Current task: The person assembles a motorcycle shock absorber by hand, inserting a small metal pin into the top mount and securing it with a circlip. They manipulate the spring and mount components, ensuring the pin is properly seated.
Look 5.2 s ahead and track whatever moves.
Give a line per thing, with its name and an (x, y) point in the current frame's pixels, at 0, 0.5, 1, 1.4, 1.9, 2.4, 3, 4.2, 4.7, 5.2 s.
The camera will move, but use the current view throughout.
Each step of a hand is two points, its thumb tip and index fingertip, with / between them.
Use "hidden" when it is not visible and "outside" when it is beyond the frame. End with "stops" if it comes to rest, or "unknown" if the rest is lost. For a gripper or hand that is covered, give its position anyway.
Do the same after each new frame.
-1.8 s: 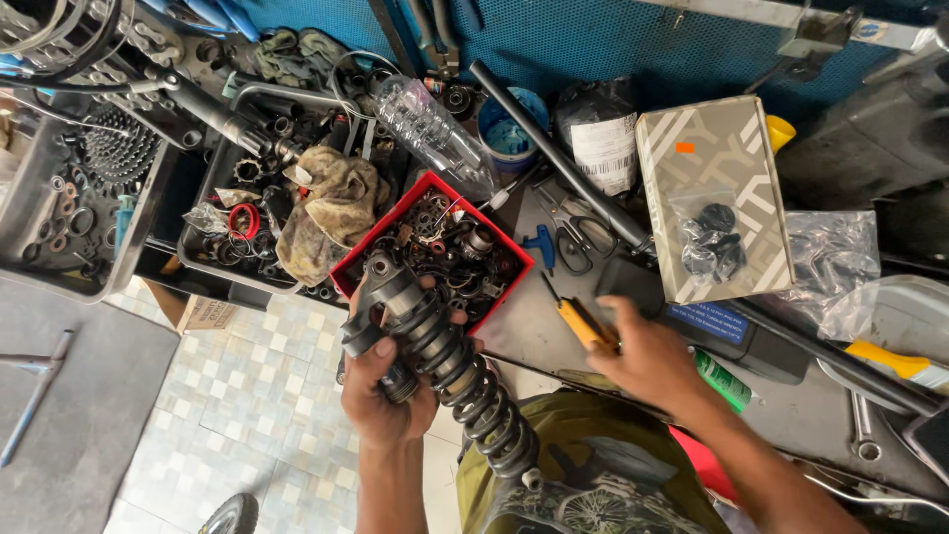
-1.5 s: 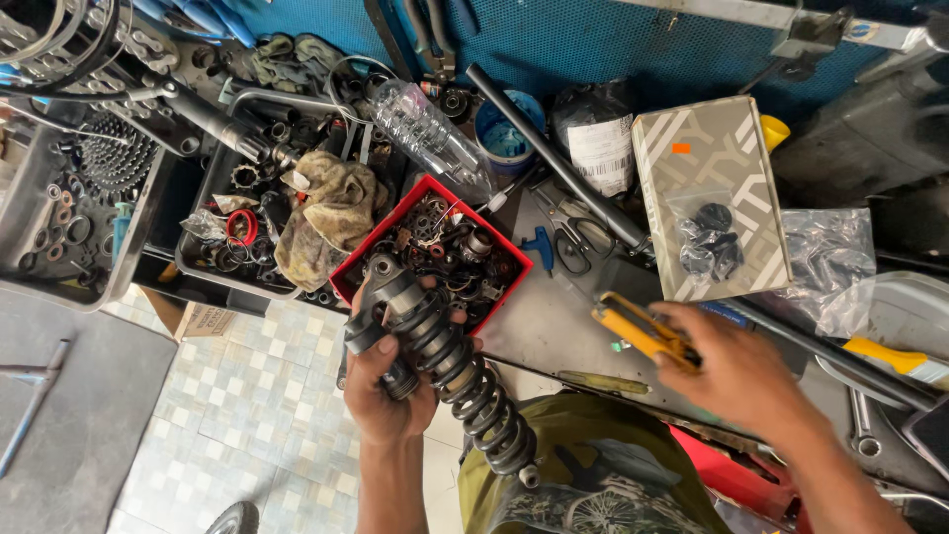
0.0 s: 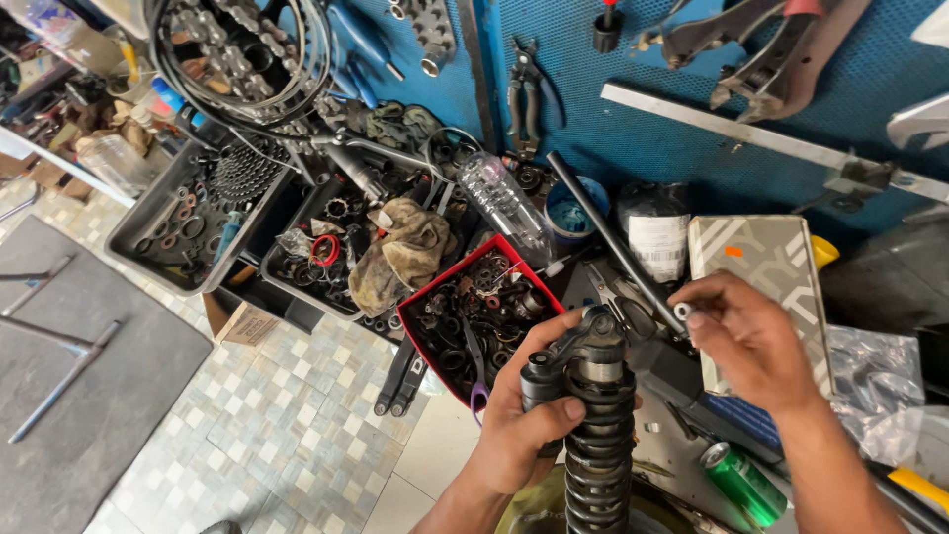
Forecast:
black coil-spring shock absorber: (598, 438) (618, 453) (624, 459) (637, 458) (643, 461) (646, 457) (640, 457) (612, 432) (580, 442) (570, 451)
small silver metal bushing pin: (682, 313) (697, 358) (664, 362) (679, 368) (691, 387) (700, 381) (725, 359) hidden hidden hidden
left hand: (576, 414)/(585, 318) (603, 427)/(606, 329) (624, 445)/(612, 340) (639, 462)/(625, 347) (649, 483)/(634, 359) (645, 482)/(640, 360) (627, 456)/(628, 347) (578, 308)/(589, 322) (541, 299)/(580, 333) (540, 316)/(593, 355)
right hand: (693, 324)/(680, 304) (690, 375)/(686, 331) (671, 391)/(679, 346) (687, 405)/(701, 361) (694, 423)/(710, 376) (702, 416)/(710, 372) (725, 395)/(722, 345) (636, 308)/(612, 303) (653, 307)/(650, 304) (604, 411)/(602, 384)

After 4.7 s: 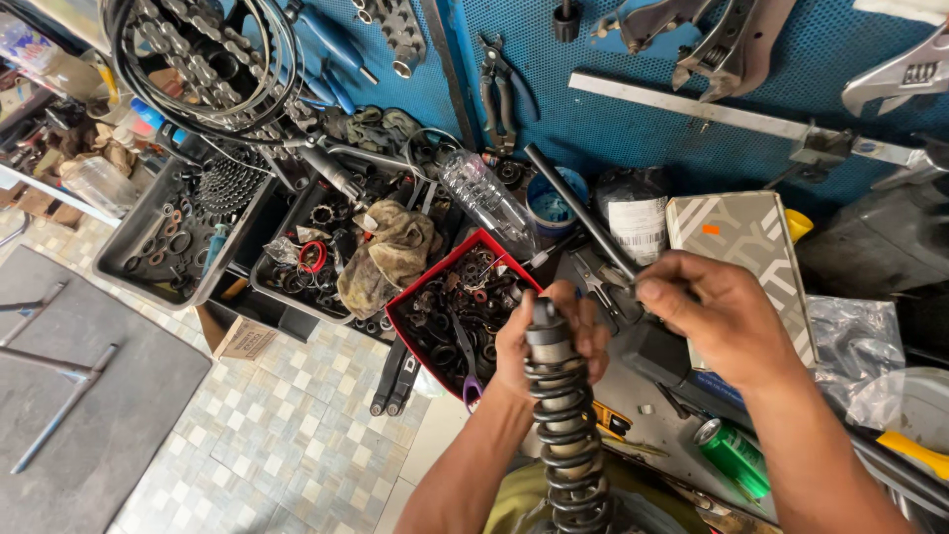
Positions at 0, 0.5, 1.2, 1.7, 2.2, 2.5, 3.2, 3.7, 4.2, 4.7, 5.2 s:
black coil-spring shock absorber: (566, 430) (564, 441) (592, 446) (591, 450) (591, 448) (590, 449) (590, 456) (590, 460) stops
small silver metal bushing pin: hidden hidden (633, 341) (606, 350) (605, 349) (603, 353) (602, 367) (602, 372) (605, 374) stops
left hand: (523, 292)/(564, 323) (522, 308)/(575, 344) (555, 316)/(607, 345) (555, 318)/(610, 347) (557, 317)/(609, 347) (558, 319)/(606, 346) (565, 333)/(612, 359) (559, 343)/(614, 362) (560, 346)/(612, 368) (565, 347)/(609, 370) (565, 354)/(604, 366)
right hand: (637, 294)/(634, 292) (601, 401)/(598, 374) (651, 359)/(640, 320) (622, 373)/(629, 334) (621, 377)/(632, 346) (620, 382)/(630, 352) (612, 396)/(626, 366) (611, 402)/(622, 364) (616, 402)/(618, 355) (611, 400)/(616, 365) (612, 404)/(628, 369)

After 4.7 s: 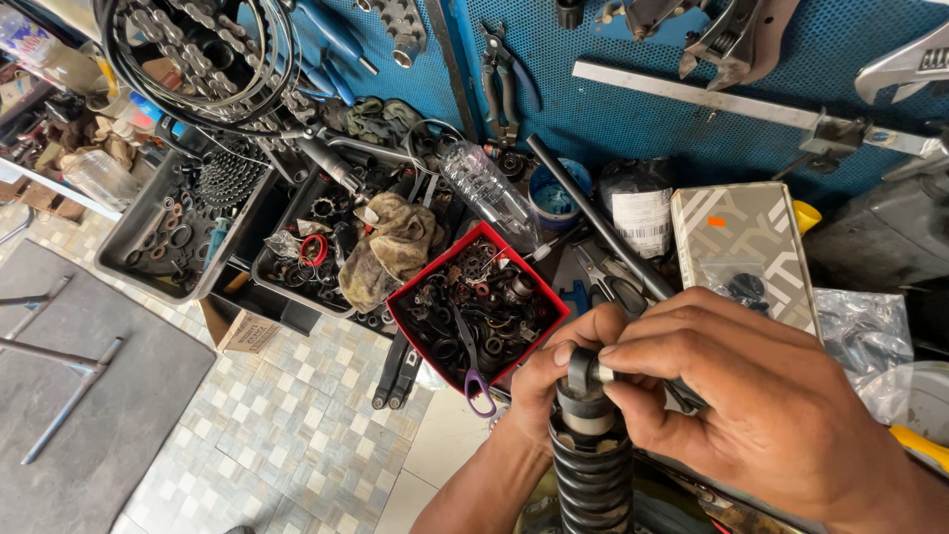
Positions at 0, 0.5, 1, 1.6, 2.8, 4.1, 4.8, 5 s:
black coil-spring shock absorber: (592, 463) (592, 467) (599, 471) (600, 477) (613, 445) (592, 426) stops
small silver metal bushing pin: (603, 372) (607, 379) (617, 381) (618, 391) (622, 336) hidden hidden hidden
left hand: (564, 344)/(609, 366) (564, 352)/(605, 363) (571, 371)/(605, 365) (573, 384)/(596, 375) (592, 334)/(597, 347) (568, 323)/(563, 321) (574, 319)/(546, 330) (573, 313)/(548, 329)
right hand: (613, 400)/(617, 363) (614, 403)/(630, 368) (637, 406)/(639, 374) (638, 413)/(632, 383) (654, 340)/(636, 313) (616, 317)/(605, 302) stops

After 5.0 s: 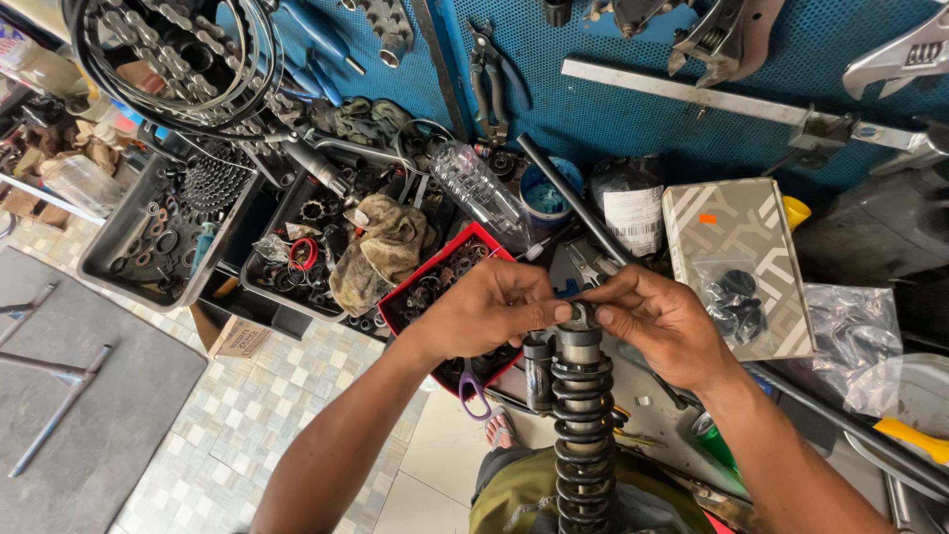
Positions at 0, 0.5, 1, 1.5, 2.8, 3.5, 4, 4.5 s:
black coil-spring shock absorber: (583, 420) (583, 422) (589, 430) (587, 430) (597, 445) (622, 421) (634, 434) (599, 418)
left hand: (563, 313)/(538, 329) (570, 321)/(563, 309) (579, 332)/(573, 321) (577, 332)/(573, 322) (592, 357)/(586, 341) (644, 457)/(615, 376) (631, 452)/(627, 372) (571, 388)/(596, 298)
right hand: (600, 317)/(591, 306) (606, 319)/(586, 298) (623, 327)/(604, 312) (616, 330)/(596, 313) (624, 364)/(610, 336) (695, 393)/(656, 353) (698, 412)/(665, 365) (672, 318)/(656, 270)

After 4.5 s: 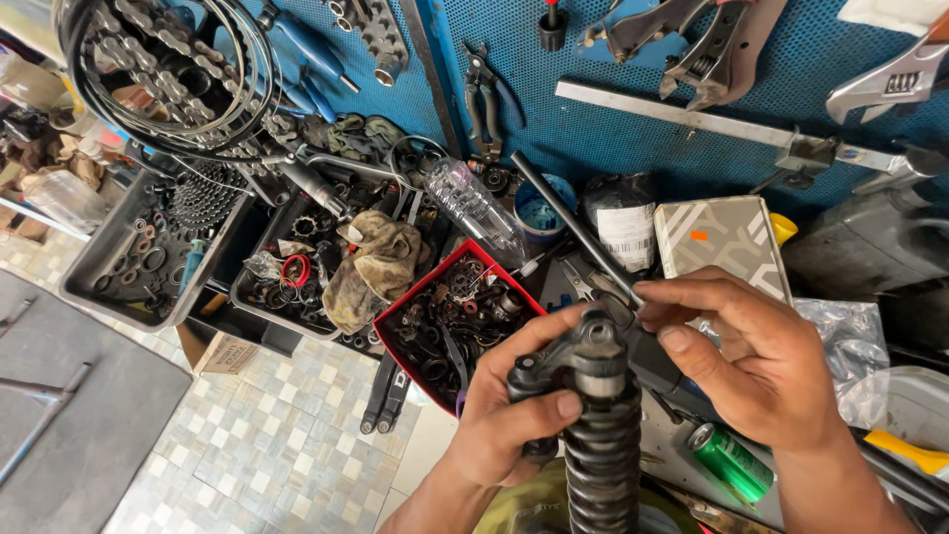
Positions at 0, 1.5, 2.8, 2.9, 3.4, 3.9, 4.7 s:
black coil-spring shock absorber: (599, 438) (504, 416) (572, 442) (575, 443) (584, 428) (589, 427) (587, 419)
small silver metal bushing pin: hidden hidden (598, 362) (601, 365) (617, 376) (627, 385) hidden
left hand: (571, 408)/(592, 316) (463, 361)/(474, 303) (584, 432)/(558, 343) (587, 437)/(560, 348) (603, 450)/(572, 358) (604, 451)/(579, 361) (545, 370)/(570, 298)
right hand: (667, 336)/(650, 288) (621, 402)/(616, 387) (613, 388)/(632, 362) (611, 392)/(634, 366) (626, 401)/(645, 372) (649, 395)/(653, 362) (628, 446)/(559, 402)

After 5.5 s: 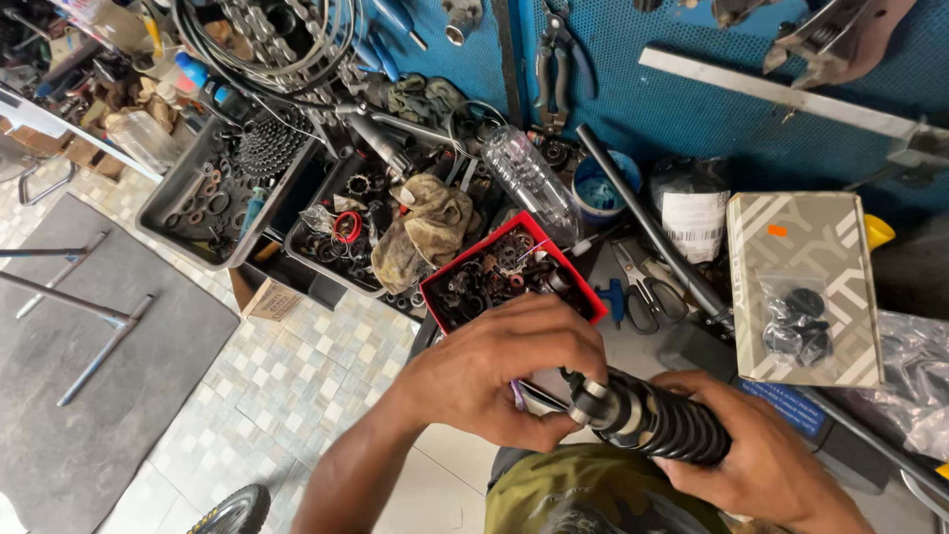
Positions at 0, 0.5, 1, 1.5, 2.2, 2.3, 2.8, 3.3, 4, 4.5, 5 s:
black coil-spring shock absorber: (652, 420) (674, 419) (688, 421) (695, 418) (707, 416) (711, 422) (713, 422) (713, 436) (707, 432) (663, 406) (656, 409)
left hand: (570, 427)/(593, 384) (591, 443)/(623, 400) (613, 438)/(636, 383) (618, 432)/(648, 380) (613, 422)/(646, 372) (616, 424)/(646, 380) (621, 423)/(646, 382) (617, 433)/(647, 388) (618, 432)/(649, 386) (685, 422)/(688, 357) (674, 413)/(678, 360)
right hand: (660, 464)/(656, 392) (666, 455)/(677, 377) (677, 449)/(686, 382) (688, 458)/(691, 385) (706, 462)/(718, 384) (716, 473)/(729, 391) (730, 472)/(735, 395) (728, 491)/(736, 400) (722, 485)/(726, 400) (630, 452)/(629, 393) (613, 465)/(606, 391)

